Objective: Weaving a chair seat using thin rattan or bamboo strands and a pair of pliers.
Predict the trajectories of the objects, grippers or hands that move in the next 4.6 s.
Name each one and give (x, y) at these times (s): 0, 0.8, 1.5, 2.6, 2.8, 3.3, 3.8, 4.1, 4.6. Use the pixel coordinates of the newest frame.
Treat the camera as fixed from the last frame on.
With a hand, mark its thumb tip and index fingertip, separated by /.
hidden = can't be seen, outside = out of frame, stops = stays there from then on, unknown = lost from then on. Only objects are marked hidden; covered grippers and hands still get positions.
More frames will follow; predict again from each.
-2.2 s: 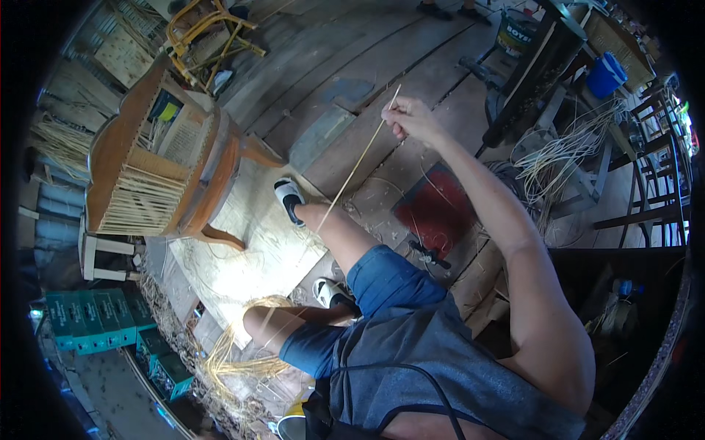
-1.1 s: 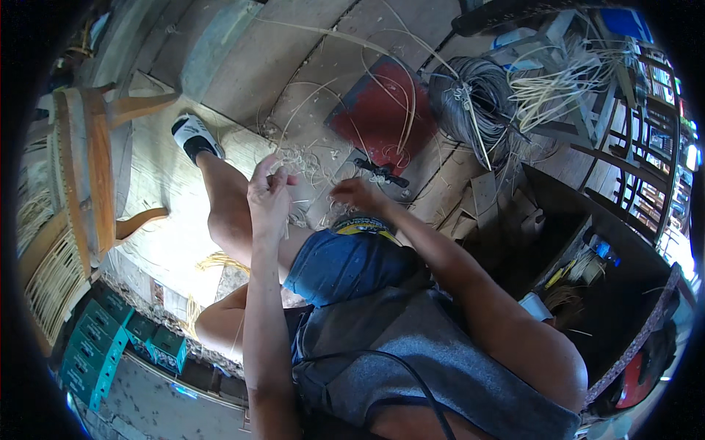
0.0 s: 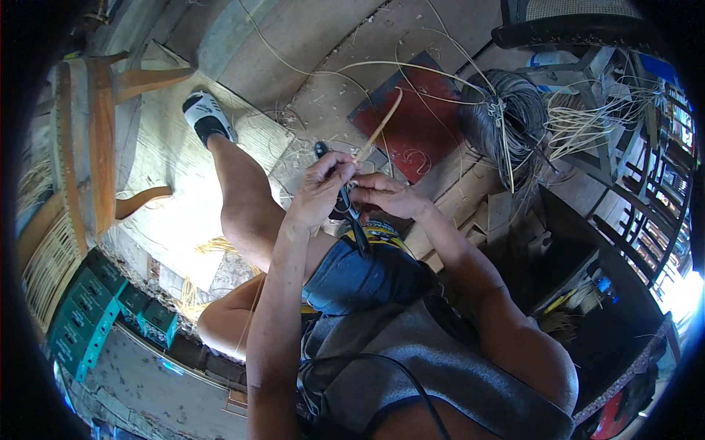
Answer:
black two-handled spokeshave: (343, 198) (370, 175) (305, 243) (283, 273) (275, 290) (284, 287) (291, 264) (267, 235) (249, 291)
long thin rattan strand: (372, 141) (331, 104) (269, 225) (288, 327) (284, 322) (294, 311) (302, 331) (290, 357) (269, 337)
left hand: (351, 166)/(354, 164) (324, 140)/(329, 139) (272, 263)/(276, 254) (284, 338)/(284, 331) (286, 338)/(299, 338) (296, 330)/(301, 329) (298, 352)/(302, 348) (293, 392)/(297, 390) (270, 344)/(272, 333)
right hand: (352, 197)/(341, 199) (421, 180)/(427, 177) (312, 266)/(308, 249) (288, 326)/(306, 315) (287, 338)/(295, 325) (297, 328)/(303, 319) (297, 312)/(321, 313) (278, 295)/(300, 291) (262, 346)/(278, 333)

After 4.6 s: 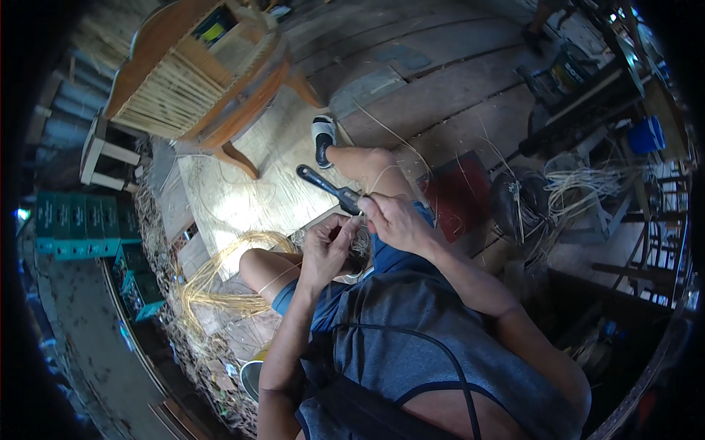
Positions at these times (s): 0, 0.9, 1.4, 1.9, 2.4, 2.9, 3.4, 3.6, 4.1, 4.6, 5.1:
black two-handled spokeshave: (349, 200) (329, 198) (360, 130) (317, 200) (352, 128) (328, 193) (348, 135) (321, 185) (347, 136) (301, 198) (324, 138)
long thin rattan strand: (360, 214) (352, 184) (337, 227) (336, 222) (332, 211) (336, 208) (353, 249) (328, 214) (328, 215) (313, 213) (319, 220)
left hand: (355, 223)/(353, 228) (341, 214)/(338, 228) (296, 321)/(298, 327) (328, 214)/(329, 227) (289, 298)/(282, 297) (332, 219)/(334, 232) (290, 304)/(284, 296) (320, 217)/(319, 212) (297, 293)/(298, 303) (316, 216)/(320, 225) (302, 298)/(300, 294)
right hand: (364, 202)/(369, 214) (345, 202)/(347, 209) (374, 129)/(382, 159) (334, 199)/(338, 209) (368, 127)/(375, 152) (340, 186)/(351, 199) (365, 127)/(369, 148) (336, 180)/(347, 188) (360, 134)/(365, 158) (318, 198)/(335, 206) (338, 139)/(349, 156)

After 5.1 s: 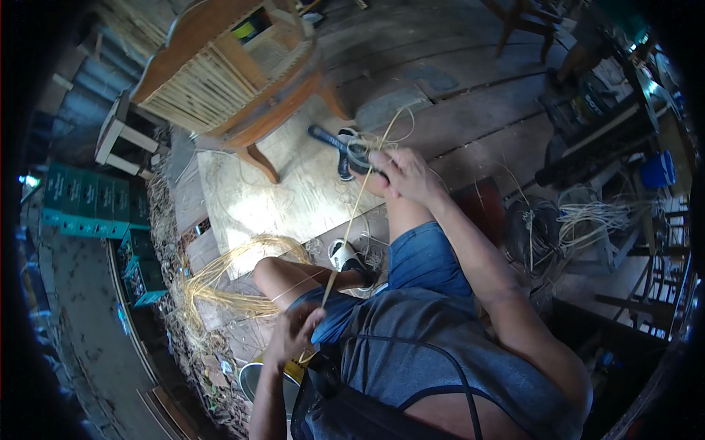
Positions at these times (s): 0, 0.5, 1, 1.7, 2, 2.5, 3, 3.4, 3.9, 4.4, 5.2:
black two-handled spokeshave: (358, 155) (323, 206) (328, 170) (313, 207) (300, 194) (311, 116) (351, 222) (503, 227) (377, 134) (486, 42) (361, 249)
long thin rattan strand: (346, 234) (333, 232) (335, 226) (326, 228) (310, 246) (225, 298) (331, 247) (317, 183) (350, 176) (362, 145) (362, 243)
left hand: (319, 307)/(317, 304) (327, 251)/(327, 262) (305, 276)/(299, 258) (322, 243)/(325, 250) (304, 293)/(309, 299) (250, 326)/(261, 330) (322, 183)/(326, 193) (299, 153)/(302, 160) (310, 212)/(312, 209) (282, 264)/(287, 260) (357, 248)/(357, 256)
right hand: (372, 158)/(380, 175) (340, 204)/(350, 212) (340, 168)/(356, 186) (327, 208)/(343, 217) (312, 184)/(332, 201) (328, 115)/(338, 131) (363, 212)/(357, 242) (508, 219)/(496, 235) (401, 112)/(381, 133) (493, 36)/(488, 48) (391, 225)/(390, 228)

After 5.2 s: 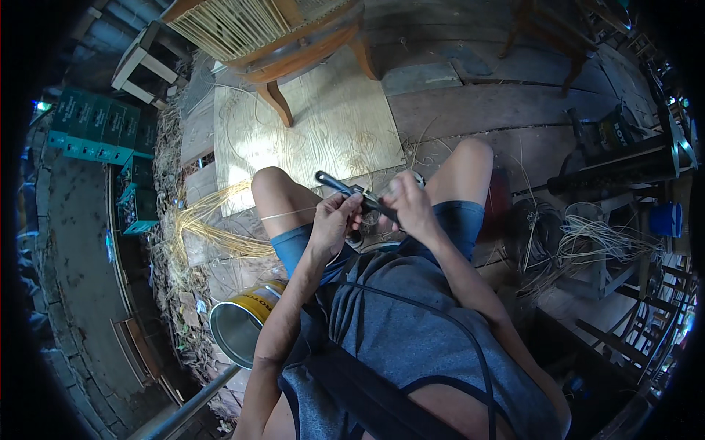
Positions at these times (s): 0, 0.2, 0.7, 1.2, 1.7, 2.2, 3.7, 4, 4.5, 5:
black two-handled spokeshave: (361, 199) (345, 201) (340, 199) (342, 194) (340, 186) (349, 182) (348, 160) (384, 126) (347, 150) (385, 106)
long thin rattan strand: (363, 192) (347, 191) (346, 189) (343, 184) (350, 191) (349, 193) (357, 170) (360, 177) (356, 167) (364, 172)
left hand: (357, 197)/(356, 206) (340, 194)/(339, 204) (336, 195)/(336, 205) (333, 189)/(334, 198) (345, 192)/(347, 197) (341, 200)/(343, 204) (350, 177)/(354, 189) (328, 223)/(326, 233) (359, 168)/(353, 182) (325, 237)/(323, 248)
right hand: (397, 180)/(395, 185) (473, 135)/(467, 135) (398, 154)/(397, 156) (373, 175)/(371, 171) (354, 182)/(361, 183) (353, 177)/(365, 197) (363, 154)/(363, 169) (399, 120)/(391, 141) (366, 150)/(372, 162) (405, 100)/(401, 126)

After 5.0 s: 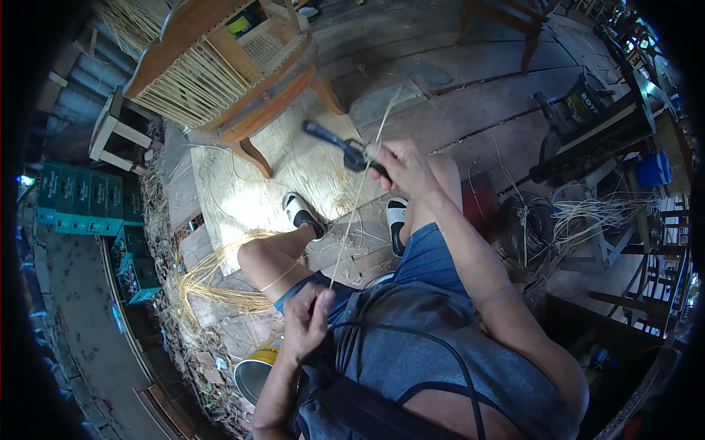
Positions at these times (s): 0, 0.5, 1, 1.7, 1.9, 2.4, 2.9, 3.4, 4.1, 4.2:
black two-handled spokeshave: (355, 155) (331, 177) (326, 191) (360, 91) (309, 186) (550, 57) (339, 136) (420, 43) (452, 43) (427, 68)
long thin rattan strand: (349, 225) (350, 194) (349, 196) (312, 238) (302, 214) (379, 167) (313, 169) (300, 151) (225, 183) (236, 180)
left hand: (327, 294)/(327, 302) (340, 202)/(347, 209) (341, 212)/(349, 221) (298, 265)/(300, 259) (274, 227)/(276, 217) (150, 276)/(153, 276) (308, 191)/(305, 184) (223, 228)/(223, 223) (218, 223)/(222, 217) (229, 216)/(233, 209)
right hand: (372, 146)/(374, 171) (350, 176)/(360, 187) (347, 191)/(357, 203) (380, 93)/(369, 107) (322, 163)/(328, 174) (541, 43)/(537, 43) (348, 126)/(340, 143) (431, 40)/(425, 49) (466, 48)/(458, 52) (441, 69)/(435, 78)

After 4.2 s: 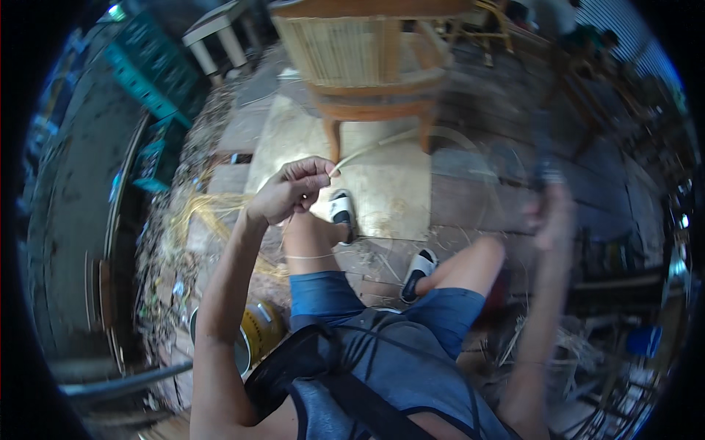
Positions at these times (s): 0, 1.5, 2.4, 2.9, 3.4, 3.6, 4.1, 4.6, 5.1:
black two-handled spokeshave: (545, 174) (389, 234) (413, 223) (416, 226) (440, 209) (468, 187) (522, 197) (500, 223) outside
long thin rattan strand: (358, 153) (388, 213) (408, 223) (412, 243) (422, 241) (420, 242) (451, 222) (459, 178) outside
left hand: (331, 177)/(337, 175) (364, 191)/(362, 181) (403, 231)/(404, 224) (404, 249)/(402, 243) (399, 257)/(394, 263) (379, 271)/(375, 275) (400, 243)/(396, 241) (414, 72)/(425, 85) (97, 36)/(101, 27)
right hand: (555, 182)/(545, 184) (411, 223)/(399, 231) (430, 226)/(437, 227) (427, 230)/(424, 250) (451, 217)/(448, 234) (489, 192)/(481, 211) (538, 203)/(521, 216) (520, 225)/(500, 225) outside

